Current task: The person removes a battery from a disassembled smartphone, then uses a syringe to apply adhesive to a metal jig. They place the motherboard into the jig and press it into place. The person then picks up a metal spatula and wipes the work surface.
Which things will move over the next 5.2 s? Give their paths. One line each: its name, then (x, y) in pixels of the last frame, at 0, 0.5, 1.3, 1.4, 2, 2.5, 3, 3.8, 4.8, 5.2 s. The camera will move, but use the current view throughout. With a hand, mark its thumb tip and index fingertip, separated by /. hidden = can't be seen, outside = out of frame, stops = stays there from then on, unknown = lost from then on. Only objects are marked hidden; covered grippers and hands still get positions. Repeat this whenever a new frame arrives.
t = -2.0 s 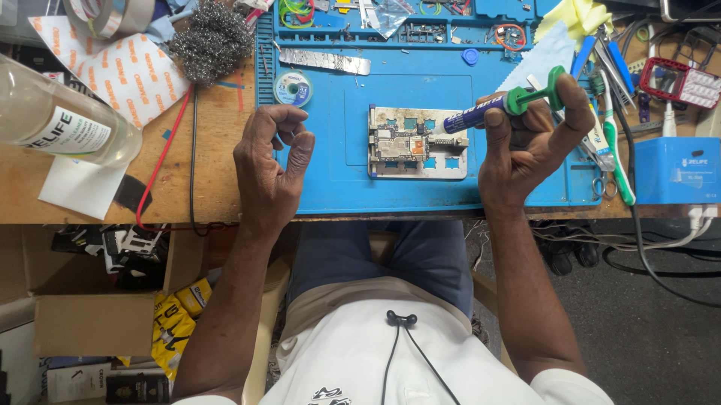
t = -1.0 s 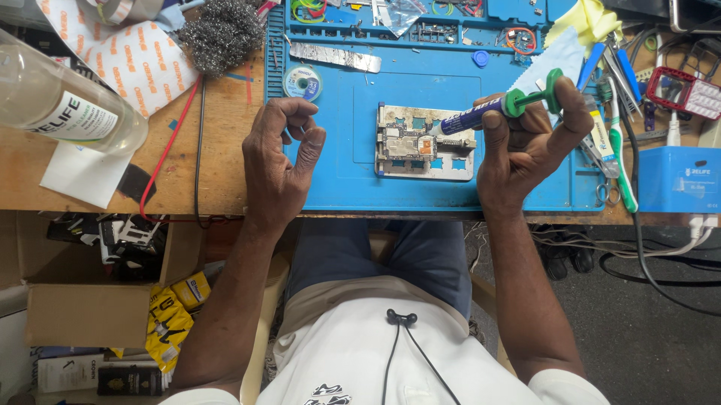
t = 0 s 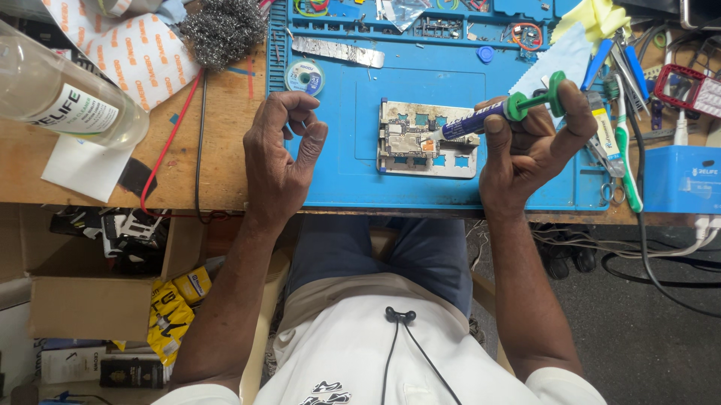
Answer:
flux paste syringe with green plunger: (496, 113) (497, 116) (500, 120) (501, 122) (503, 122) (504, 122) (509, 122) (511, 119) (500, 104) (497, 106)
right hand: (494, 118)/(562, 95) (496, 120)/(563, 100) (498, 124)/(567, 106) (499, 125)/(568, 108) (502, 129)/(570, 107) (506, 128)/(574, 108) (508, 129)/(578, 108) (512, 120)/(580, 106) (497, 108)/(564, 89) (493, 109)/(561, 87)

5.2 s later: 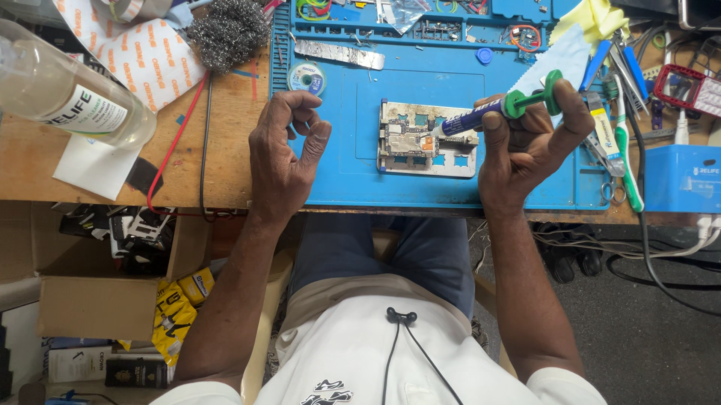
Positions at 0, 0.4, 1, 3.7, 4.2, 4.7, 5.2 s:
flux paste syringe with green plunger: (495, 110) (492, 112) (495, 113) (229, 106) stops
black hot air gun handpiece: hidden hidden hidden outside outside outside (574, 158)
left hand: (333, 123)/(319, 106) (331, 124)/(317, 109) (332, 122)/(318, 106) (274, 151)/(245, 118) (314, 156)/(290, 111) (448, 380)/(477, 286) (595, 258)/(587, 181)
right hand: (489, 114)/(554, 93) (488, 115)/(554, 95) (493, 117)/(560, 97) outside outside (623, 341)/(655, 304) (538, 294)/(561, 290)

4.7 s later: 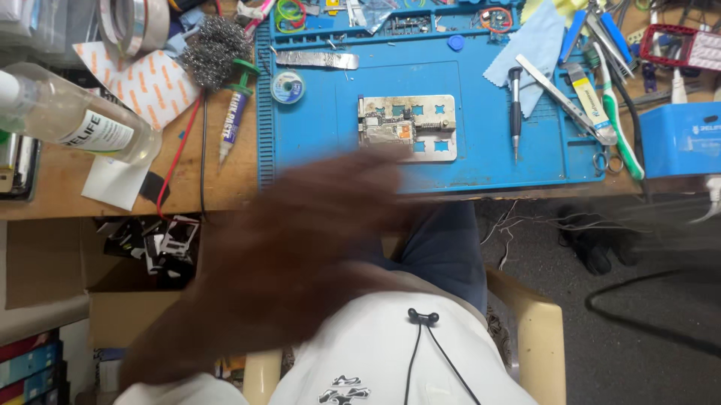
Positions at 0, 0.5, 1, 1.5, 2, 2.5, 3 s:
black hot air gun handpiece: outside (478, 81) outside outside (406, 8) (414, 14) (488, 3)
long silver tweezers: (559, 96) (559, 96) (546, 90) (566, 108) (569, 138) (557, 144) hidden
left hand: (392, 291)/(389, 190) (499, 161)/(488, 98) outside (418, 14)/(409, 6) (439, 24)/(435, 11) (446, 34)/(444, 7) (467, 57)/(483, 1)
right hand: (615, 287)/(642, 245) (507, 237)/(527, 230) (566, 123)/(568, 95) (538, 120)/(566, 76) (510, 135)/(540, 126) (497, 140)/(526, 130) (455, 118)/(497, 71)

